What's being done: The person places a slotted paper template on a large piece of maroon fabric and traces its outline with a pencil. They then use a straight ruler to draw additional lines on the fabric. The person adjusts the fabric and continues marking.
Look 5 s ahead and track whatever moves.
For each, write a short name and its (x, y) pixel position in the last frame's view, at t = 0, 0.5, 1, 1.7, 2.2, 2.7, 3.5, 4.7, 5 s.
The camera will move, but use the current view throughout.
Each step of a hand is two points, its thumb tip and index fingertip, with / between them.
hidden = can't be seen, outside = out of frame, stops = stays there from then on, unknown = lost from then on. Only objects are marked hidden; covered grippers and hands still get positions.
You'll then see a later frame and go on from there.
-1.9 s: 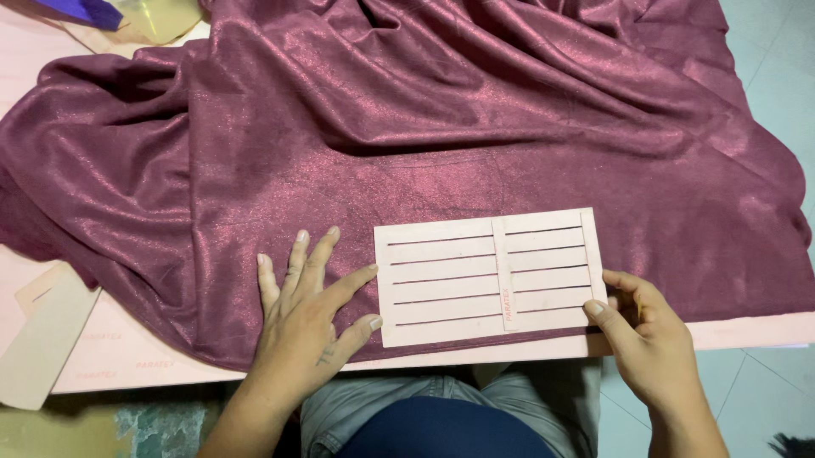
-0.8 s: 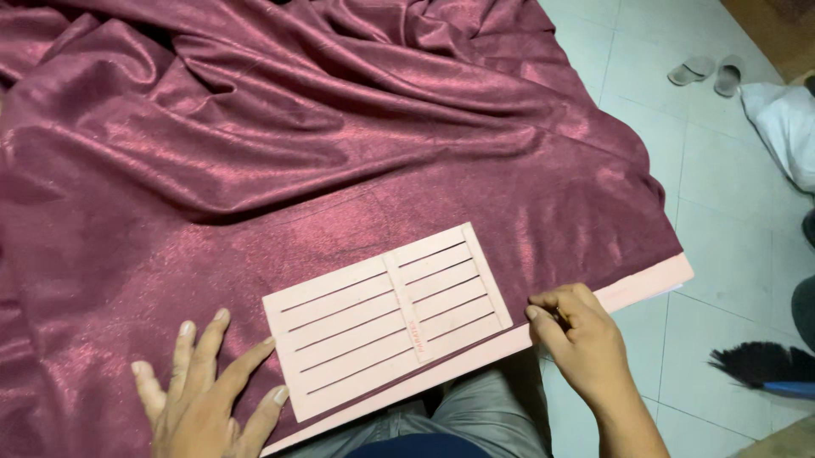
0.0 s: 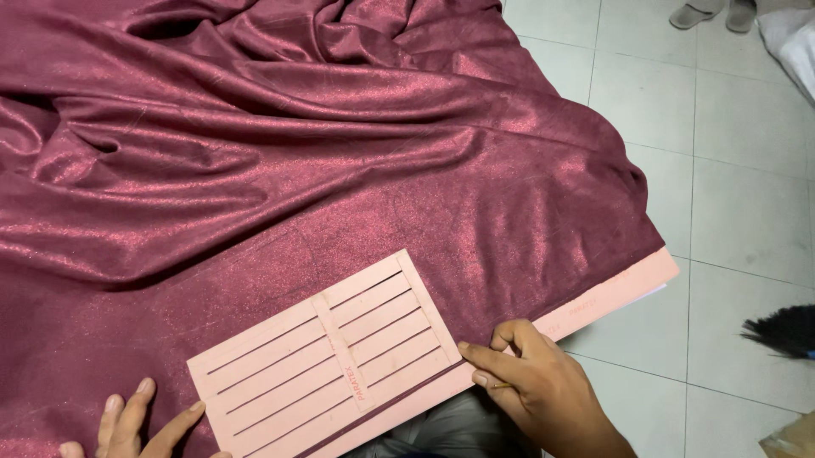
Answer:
pink slotted paper template: (325, 361) (318, 368) (304, 401) (311, 373) (318, 368) (321, 369) (326, 364) (327, 357) (330, 353)
thin gold marking pencil: hidden hidden hidden hidden (595, 281) (575, 298) (541, 327) (499, 339) (506, 341)
shiny maroon fabric: (236, 219) (236, 219) (236, 219) (236, 219) (232, 225) (236, 223) (223, 233) stops
left hand: (214, 434)/(185, 401) (196, 438)/(173, 410) (211, 444)/(172, 414) (192, 439)/(167, 411) (214, 442)/(176, 408) (223, 454)/(191, 405) (218, 445)/(190, 394) (209, 457)/(165, 367) outside/(165, 363)
right hand: (477, 377)/(465, 349) (465, 390)/(464, 357) (448, 437)/(451, 418) (525, 321)/(550, 298) (556, 280)/(581, 275) (578, 274)/(604, 260) (513, 322)/(511, 312) (461, 342)/(461, 336) (464, 338)/(466, 330)

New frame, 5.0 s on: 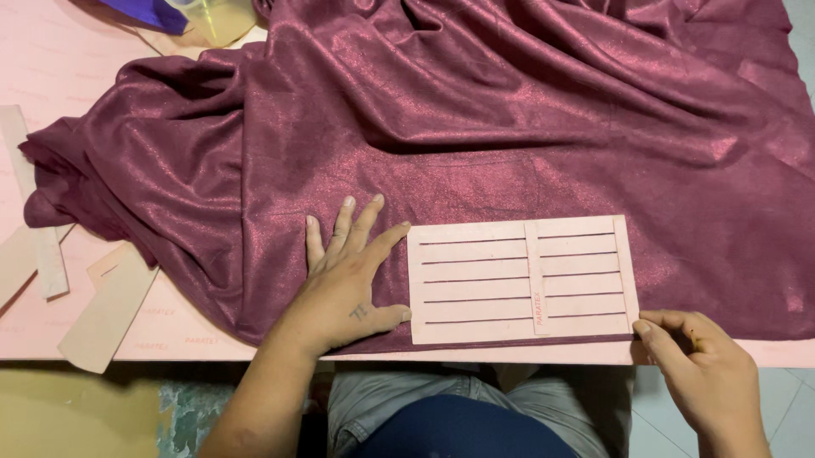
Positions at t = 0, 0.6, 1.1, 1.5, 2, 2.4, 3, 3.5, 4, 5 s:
thin gold marking pencil: (695, 343) (687, 345) (680, 347) (674, 353) (693, 355) (687, 356) (678, 357) (671, 358) (674, 357) (677, 325)
left hand: (406, 321)/(403, 224) (406, 310)/(402, 233) (415, 316)/(439, 279) (485, 324)/(506, 288) (494, 340)/(520, 302) (531, 355)/(550, 324) (534, 353)/(546, 324) (402, 315)/(403, 294) (397, 328)/(402, 305) (575, 327)/(597, 287)
right hand: (647, 323)/(643, 319) (646, 326)/(644, 321) (638, 330)/(635, 322) (639, 334)/(635, 323) (661, 339)/(663, 327) (662, 349)/(651, 328) (638, 345)/(634, 334) (637, 342)/(636, 334) (638, 341)/(636, 332) (658, 323)/(658, 307)

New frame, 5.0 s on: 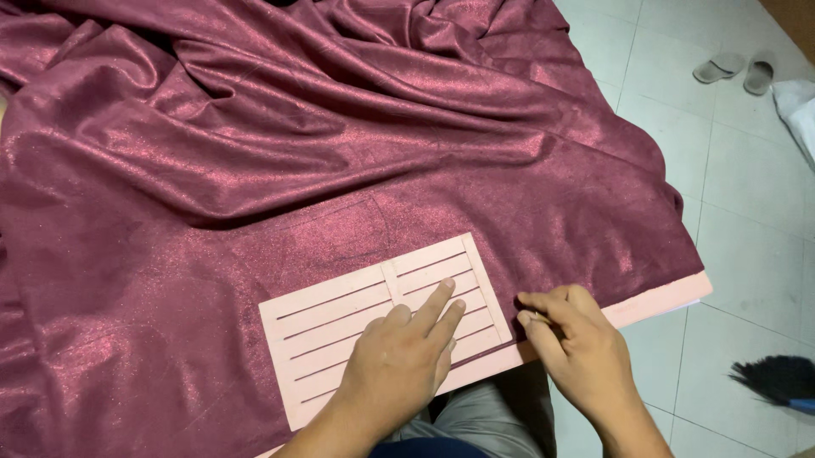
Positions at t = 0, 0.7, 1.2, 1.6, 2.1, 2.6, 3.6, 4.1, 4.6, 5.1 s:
thin gold marking pencil: (539, 317) (538, 249) (516, 266) (513, 273) (516, 282) (529, 314) (516, 282) (544, 340) (511, 361) (507, 357)
left hand: (451, 350)/(459, 306) (449, 359)/(459, 302) (448, 356)/(471, 290) (449, 354)/(472, 293) (452, 352)/(474, 293) (453, 348)/(483, 301) (459, 344)/(481, 302) (462, 346)/(482, 302) (462, 347)/(480, 305) (440, 354)/(468, 321)
right hand: (523, 320)/(522, 304) (532, 258)/(522, 246) (515, 263)/(508, 260) (508, 269)/(504, 269) (509, 277)/(504, 276) (527, 316)/(520, 312) (512, 277)/(507, 277) (541, 337)/(532, 339) (512, 356)/(505, 356) (503, 355)/(496, 356)

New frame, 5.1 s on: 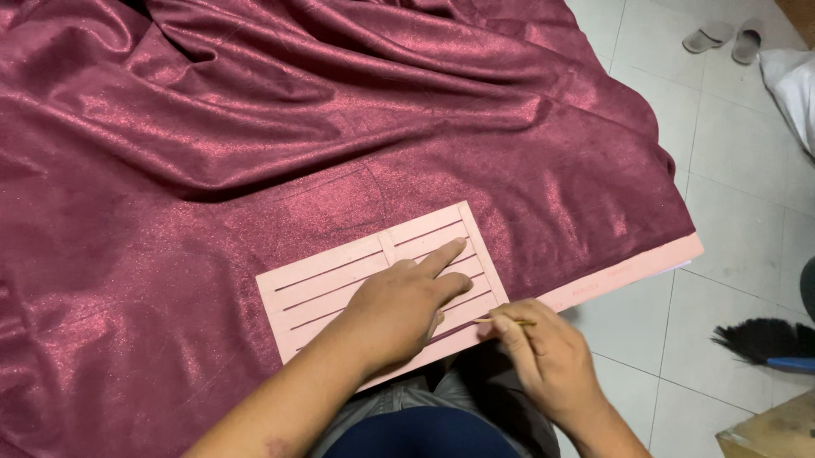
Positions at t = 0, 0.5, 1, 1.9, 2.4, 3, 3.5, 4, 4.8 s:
pink slotted paper template: (383, 294) (385, 293) (386, 292) (391, 287) (391, 287) (390, 284) (389, 286) (398, 276) (405, 273)
thin gold marking pencil: (506, 321) (480, 327) (472, 332) (407, 355) (368, 371) (337, 386) (443, 333) (319, 307) (287, 310)
left hand: (439, 321)/(465, 288) (427, 323)/(430, 315) (392, 338)/(401, 330) (335, 343)/(393, 308) (337, 347)/(394, 312) (344, 339)/(394, 312) (363, 336)/(387, 314) (399, 367)/(395, 317) (398, 385)/(403, 345)
right hand: (501, 318)/(494, 320) (472, 330)/(465, 332) (459, 334)/(450, 336) (397, 361)/(393, 354) (360, 381)/(349, 378) (331, 403)/(315, 392) (431, 337)/(426, 329) (314, 318)/(310, 307) (283, 330)/(282, 317)

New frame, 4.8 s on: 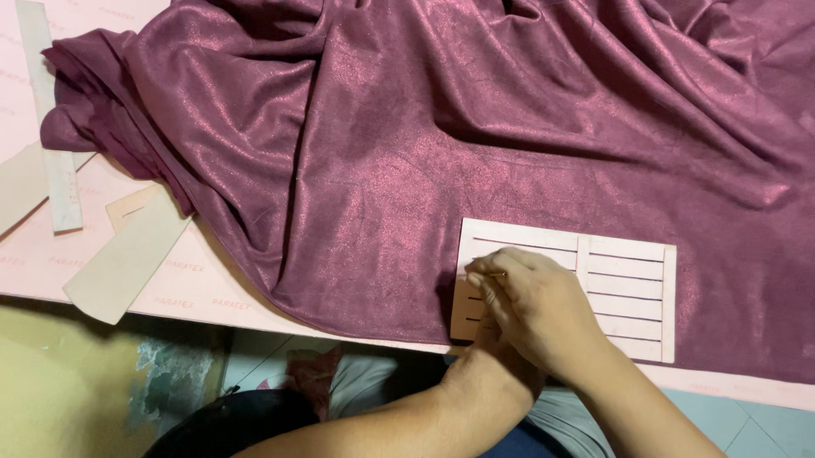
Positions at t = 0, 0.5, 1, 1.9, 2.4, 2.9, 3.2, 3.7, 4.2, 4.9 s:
thin gold marking pencil: (484, 271) (479, 314) (475, 336) (482, 295) (517, 261) (538, 270) (582, 269) (567, 273) (548, 272) (638, 279)
left hand: (512, 386)/(529, 353) (514, 383)/(529, 354) (520, 383)/(542, 351) (510, 396)/(526, 370) (510, 385)/(510, 362) (512, 372)/(534, 332) (524, 366)/(518, 342) (521, 364)/(520, 334) (517, 368)/(518, 340) (532, 347)/(550, 302)
right hand: (472, 286)/(476, 274) (477, 323)/(473, 309) (468, 350)/(464, 331) (479, 313)/(476, 297) (512, 266)/(508, 259) (529, 269)/(536, 265) (567, 267)/(572, 263) (561, 270)/(561, 268) (544, 279)/(548, 264) (635, 276)/(630, 270)

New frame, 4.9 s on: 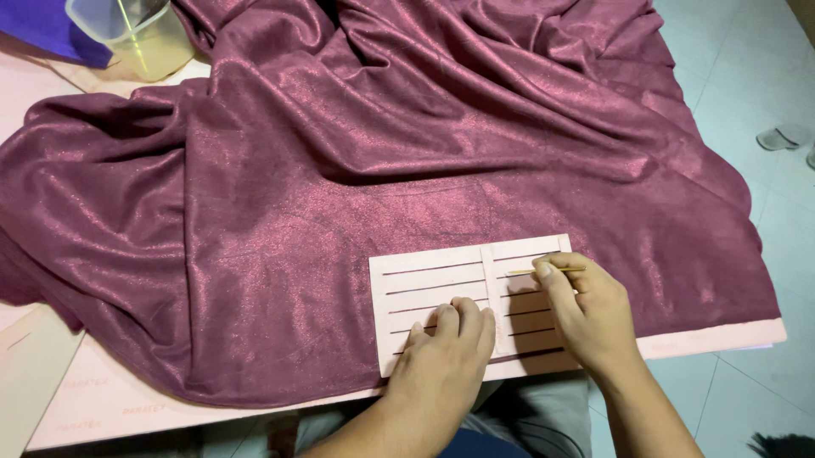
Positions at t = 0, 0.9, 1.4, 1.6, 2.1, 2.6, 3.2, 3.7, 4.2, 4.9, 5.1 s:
thin gold marking pencil: (545, 270) (594, 271) (605, 285) (603, 290) (558, 298) (545, 299) (517, 299) (483, 295) (518, 291) (509, 317) (526, 316)
left hand: (469, 359)/(475, 312) (468, 366)/(492, 306) (472, 366)/(490, 317) (472, 376)/(483, 333) (471, 377)/(486, 329) (473, 378)/(485, 333) (468, 380)/(472, 344) (463, 388)/(466, 363) (466, 385)/(465, 355) (463, 389)/(465, 347) (463, 387)/(465, 347)
right hand: (540, 269)/(538, 263) (585, 268)/(574, 270) (604, 278)/(595, 279) (596, 283)/(591, 284) (551, 292)/(553, 292) (539, 295)/(536, 293) (507, 295)/(508, 291) (463, 306)/(471, 294) (504, 292)/(506, 287) (503, 319)/(510, 313) (516, 314)/(519, 311)

